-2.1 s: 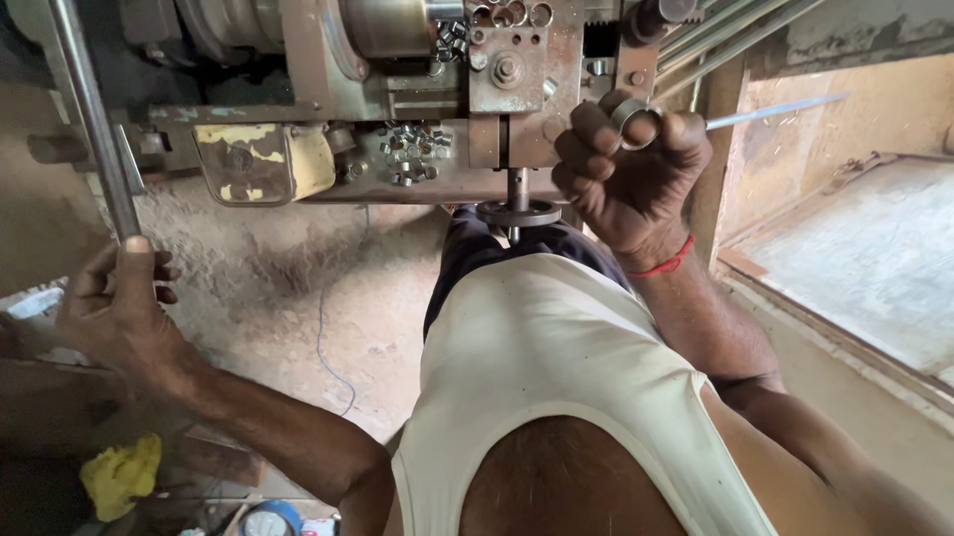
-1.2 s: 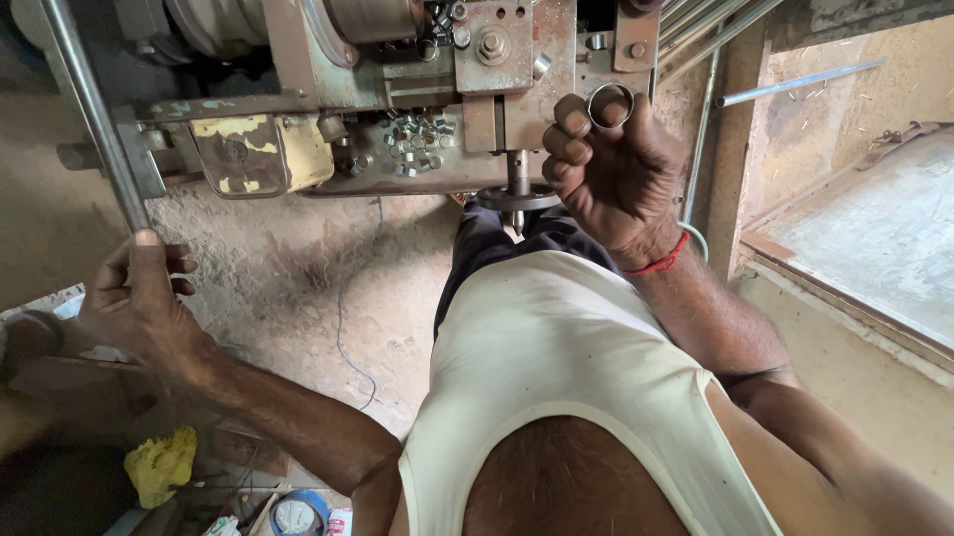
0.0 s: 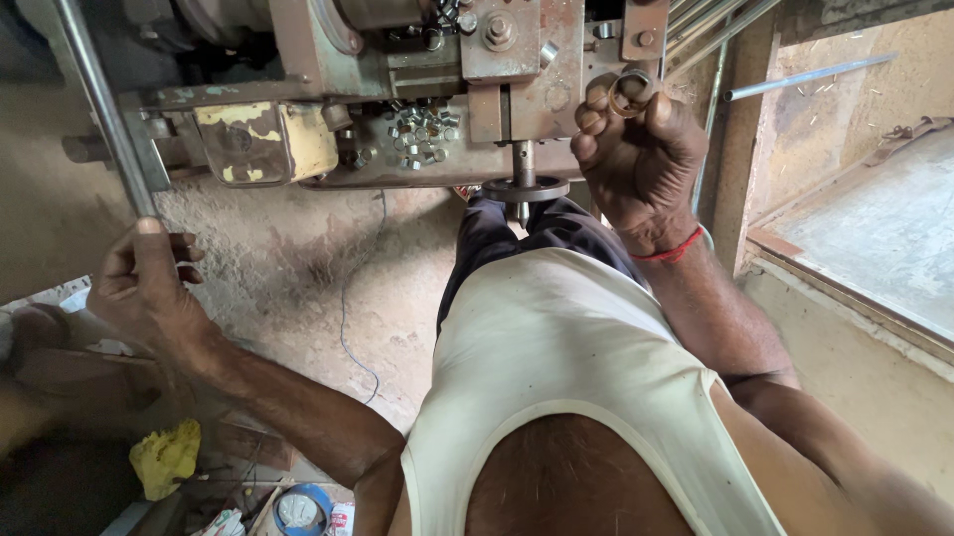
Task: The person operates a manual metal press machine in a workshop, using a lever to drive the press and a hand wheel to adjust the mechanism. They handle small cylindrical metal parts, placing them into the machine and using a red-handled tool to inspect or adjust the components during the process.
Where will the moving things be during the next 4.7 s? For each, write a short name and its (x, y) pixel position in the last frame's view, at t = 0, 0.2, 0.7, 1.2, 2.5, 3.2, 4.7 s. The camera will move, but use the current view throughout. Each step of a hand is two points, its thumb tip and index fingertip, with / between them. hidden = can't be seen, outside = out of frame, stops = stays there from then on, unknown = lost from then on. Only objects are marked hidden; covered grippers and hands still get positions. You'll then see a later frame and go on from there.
long steel lever with ball end: (104, 107) (113, 113) (122, 122) (84, 106) stops
small steel ring: (632, 91) (625, 74) (606, 101) (533, 205) (435, 215) hidden (365, 236)
left hand: (147, 224)/(158, 232) (152, 229)/(164, 227) (151, 220)/(162, 221) (451, 234)/(418, 189) (437, 201)/(433, 197) (419, 238)/(420, 244) (358, 247)/(372, 215)
right hand: (656, 100)/(636, 93) (629, 111)/(622, 85) (641, 92)/(608, 101) (557, 191)/(547, 189) (545, 155)/(555, 140) (486, 147)/(476, 141) (527, 256)/(552, 244)

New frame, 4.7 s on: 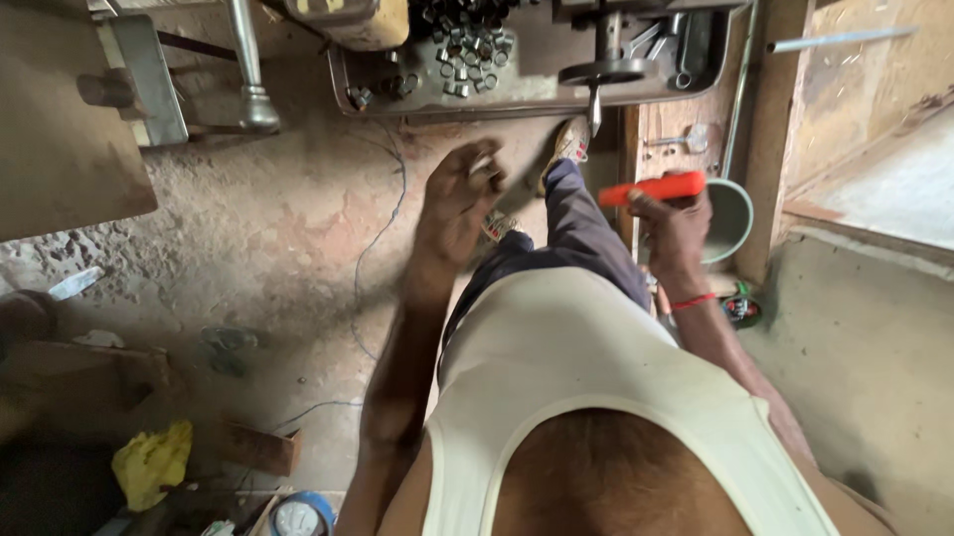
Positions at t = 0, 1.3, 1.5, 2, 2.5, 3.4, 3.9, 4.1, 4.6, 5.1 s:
small steel ring: (483, 168) (620, 23) (641, 6) outside outside outside outside outside outside outside
red plastic tool handle: (653, 189) (720, 24) (737, 10) outside (680, 4) outside outside (696, 1) outside (664, 8)
left hand: (479, 178)/(487, 146) (630, 55)/outside (644, 43)/outside (640, 8)/outside outside outside outside outside outside outside
right hand: (637, 196)/(665, 183) (725, 74)/(757, 3) (727, 62)/outside (721, 49)/outside (665, 56)/(701, 0) (682, 42)/outside (690, 39)/outside (685, 43)/outside (657, 32)/outside (650, 46)/outside

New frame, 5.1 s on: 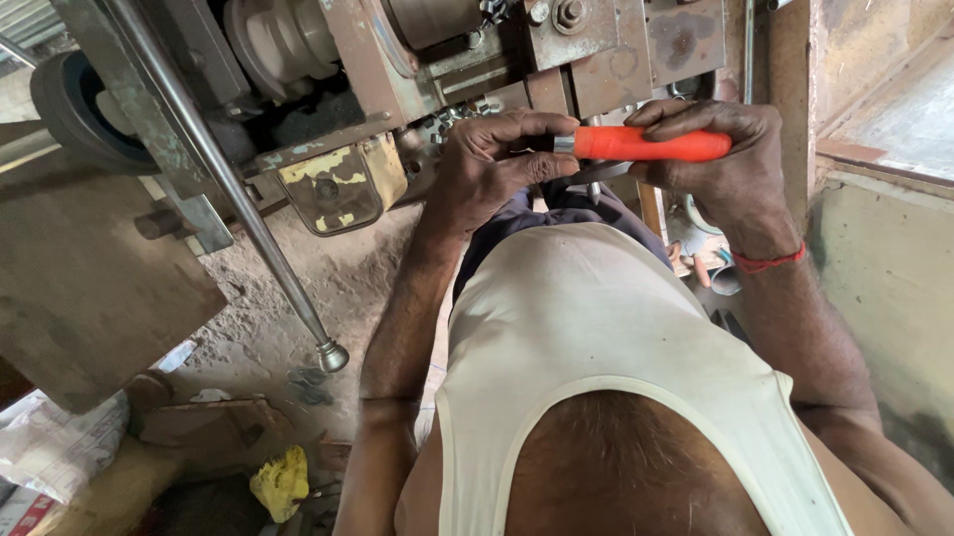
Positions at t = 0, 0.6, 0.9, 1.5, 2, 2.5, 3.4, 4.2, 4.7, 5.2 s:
small steel ring: (565, 143) (598, 161) (630, 169) (585, 151) (567, 165) (564, 198) (558, 210) hidden hidden hidden
red plastic tool handle: (651, 144) (620, 154) (605, 169) (607, 163) (642, 166) (634, 192) (627, 207) hidden hidden outside
left hand: (569, 166)/(568, 128) (602, 188)/(570, 78) (623, 197)/(585, 85) (587, 181)/(527, 73) (575, 209)/(565, 130) (571, 229)/(571, 185) (566, 236)/(561, 202) (484, 145)/(459, 120) (454, 195)/(437, 178) (481, 187)/(477, 165)
right hand: (642, 174)/(655, 139) (619, 176)/(628, 138) (584, 174)/(593, 144) (604, 188)/(613, 141) (629, 192)/(637, 149) (624, 214)/(619, 164) (620, 229)/(613, 185) unknown

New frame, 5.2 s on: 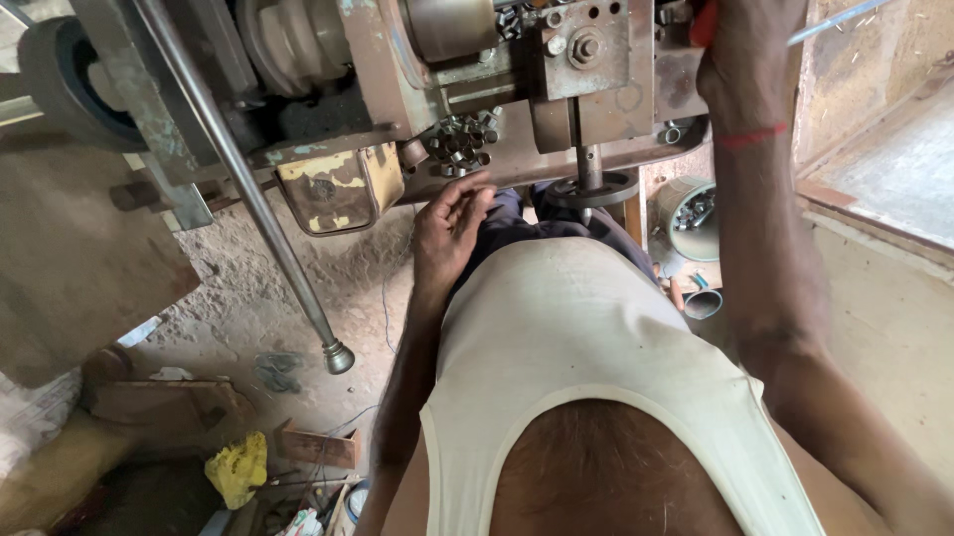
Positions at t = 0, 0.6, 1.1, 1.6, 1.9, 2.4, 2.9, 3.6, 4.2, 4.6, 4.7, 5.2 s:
small steel ring: hidden (623, 182) (581, 180) (572, 167) (573, 165) (572, 181) (563, 187) (564, 173) (566, 161) (550, 158) (554, 161) (564, 176)
red plastic tool handle: (704, 22) (662, 126) (638, 155) (636, 180) (638, 183) (638, 200) (631, 201) (617, 200) (612, 200) (656, 179) (656, 177) (625, 194)
left hand: (486, 196)/(483, 173) (628, 227)/(618, 143) (593, 203)/(575, 168) (586, 195)/(579, 149) (584, 193)/(580, 143) (587, 209)/(591, 162) (577, 209)/(583, 173) (568, 196)/(559, 134) (558, 175)/(542, 106) (561, 176)/(491, 87) (562, 173)/(501, 90) (571, 195)/(557, 119)
right hand: outside (620, 171)/(633, 152) (611, 168)/(628, 129) (631, 208)/(651, 162) (627, 205)/(642, 169) (628, 218)/(634, 182) (624, 224)/(622, 179) (605, 220)/(616, 186) (597, 213)/(617, 178) (646, 197)/(665, 166) (643, 197)/(662, 165) (609, 208)/(623, 177)

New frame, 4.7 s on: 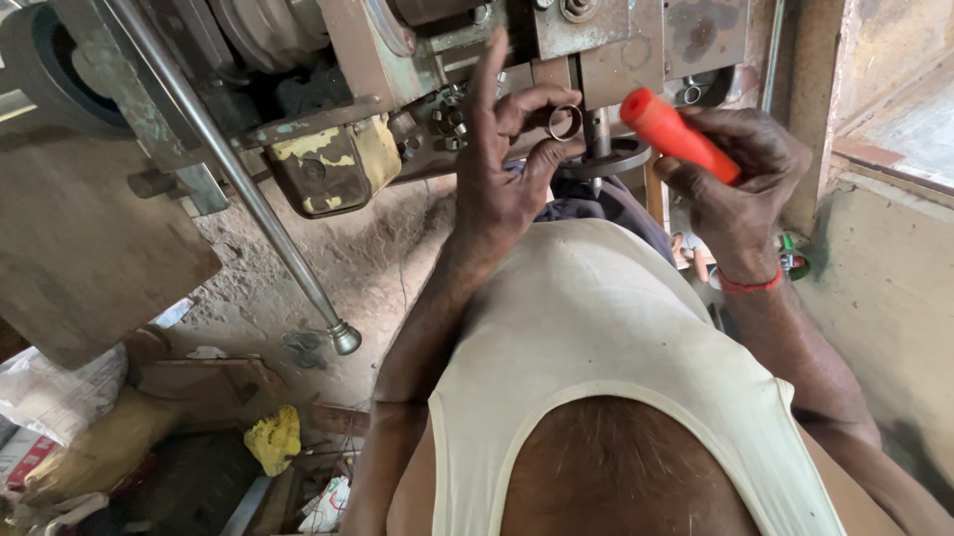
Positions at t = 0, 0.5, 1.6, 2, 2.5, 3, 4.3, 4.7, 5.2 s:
small steel ring: (563, 122) (574, 139) (567, 149) (564, 148) (570, 145) (568, 150) (577, 200) (584, 198) (524, 168)
red plastic tool handle: (680, 137) (644, 158) (632, 167) (629, 165) (620, 150) (611, 151) (617, 197) (626, 195) (680, 171)
left hand: (573, 136)/(502, 42) (583, 161)/(566, 73) (572, 168)/(585, 130) (575, 164)/(582, 132) (580, 177)/(534, 68) (581, 183)/(583, 120) (587, 231)/(589, 190) (594, 226)/(592, 188) (541, 183)/(536, 160)
right hand: (664, 160)/(687, 122) (626, 173)/(642, 138) (610, 189)/(629, 143) (614, 186)/(621, 164) (628, 157)/(634, 135) (619, 163)/(629, 138) (607, 223)/(612, 204) (611, 217)/(643, 201) (665, 154)/(668, 179)

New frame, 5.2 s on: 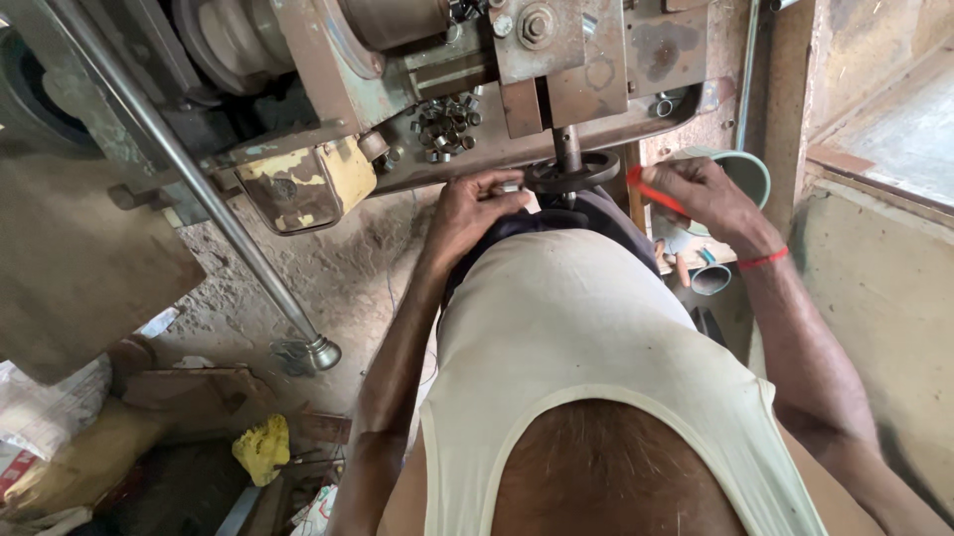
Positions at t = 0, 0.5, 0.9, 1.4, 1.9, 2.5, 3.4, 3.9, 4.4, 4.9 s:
long steel lever with ball end: (189, 174) (189, 174) (189, 174) (157, 171) (189, 192) (193, 203) (261, 271) (273, 290) (256, 320) (229, 283)
red plastic tool handle: (657, 192) (638, 125) (575, 131) stops
small steel ring: (589, 24) (589, 24) (589, 24) outside hidden hidden hidden hidden hidden hidden
plain steel feed lever: hidden hidden hidden hidden outside outside outside outside (870, 256) (853, 146)
left hand: (524, 202)/(520, 180) (480, 145)/(451, 127) (340, 227)/(347, 228) (254, 270)/(221, 254) (328, 257)/(262, 242) (333, 269)/(268, 253) (341, 302)/(294, 291) (343, 320)/(288, 292) (298, 331)/(228, 322) (217, 376)/(200, 355)
right hand: (642, 176)/(647, 200) (670, 146)/(683, 121) (632, 92)/(654, 44) outside outside outside outside outside (867, 157)/(886, 134) (837, 149)/(853, 173)

